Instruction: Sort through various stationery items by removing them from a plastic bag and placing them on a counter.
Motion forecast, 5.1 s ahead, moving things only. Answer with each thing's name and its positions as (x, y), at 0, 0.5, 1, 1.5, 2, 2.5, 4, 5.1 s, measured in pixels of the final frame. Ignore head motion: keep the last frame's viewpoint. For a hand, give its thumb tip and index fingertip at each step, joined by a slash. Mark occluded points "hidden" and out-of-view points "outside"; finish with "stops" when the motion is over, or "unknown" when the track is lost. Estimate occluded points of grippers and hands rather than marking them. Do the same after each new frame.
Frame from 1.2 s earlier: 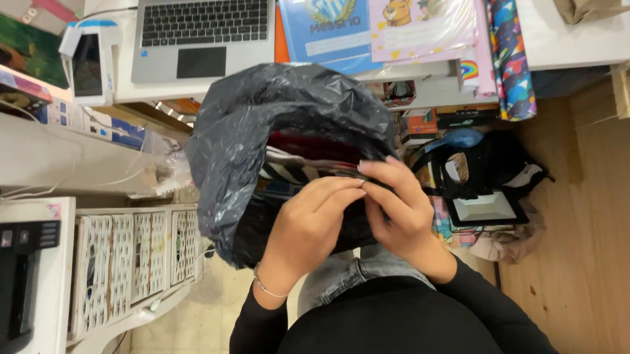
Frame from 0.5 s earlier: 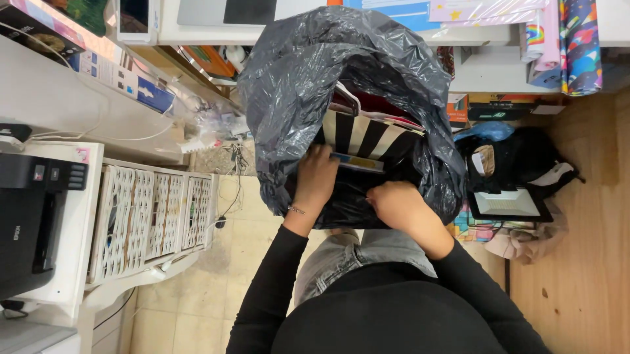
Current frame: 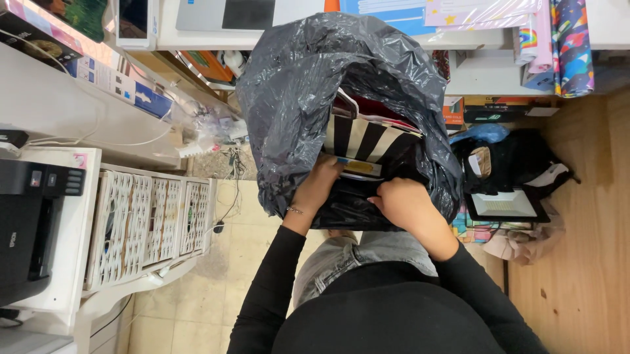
pack of blue dividers: hidden (360, 163) (371, 107) (427, 114) (479, 96) (512, 59) outside outside
black plastic bag: (346, 126) (304, 133) stops
left hand: (342, 172)/(347, 169) (327, 153)/(337, 148) (295, 159)/(295, 162) (380, 160)/(384, 122) (466, 171)/(452, 106) (496, 102)/(494, 59) (584, 7)/outside (600, 94)/(621, 70)
right hand: (375, 201)/(384, 199) (381, 188)/(387, 180) (431, 167)/(465, 143) (481, 167)/(490, 161) (513, 170)/(522, 167) (578, 154)/(600, 124) (611, 21)/outside (508, 89)/(516, 48)

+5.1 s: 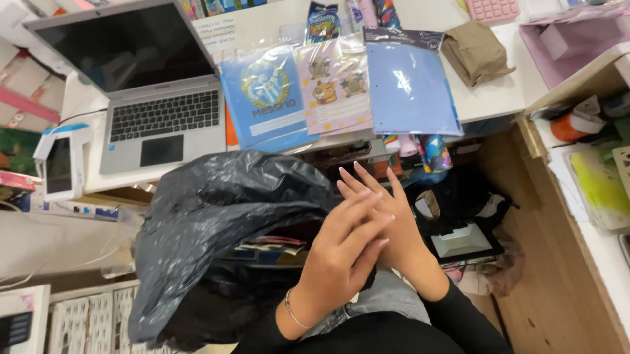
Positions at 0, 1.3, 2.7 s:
left hand: (377, 240)/(386, 219) (263, 274)/(269, 275) (238, 326)/(243, 291)
right hand: (345, 215)/(338, 185) (294, 276)/(296, 265) (363, 289)/(369, 277)

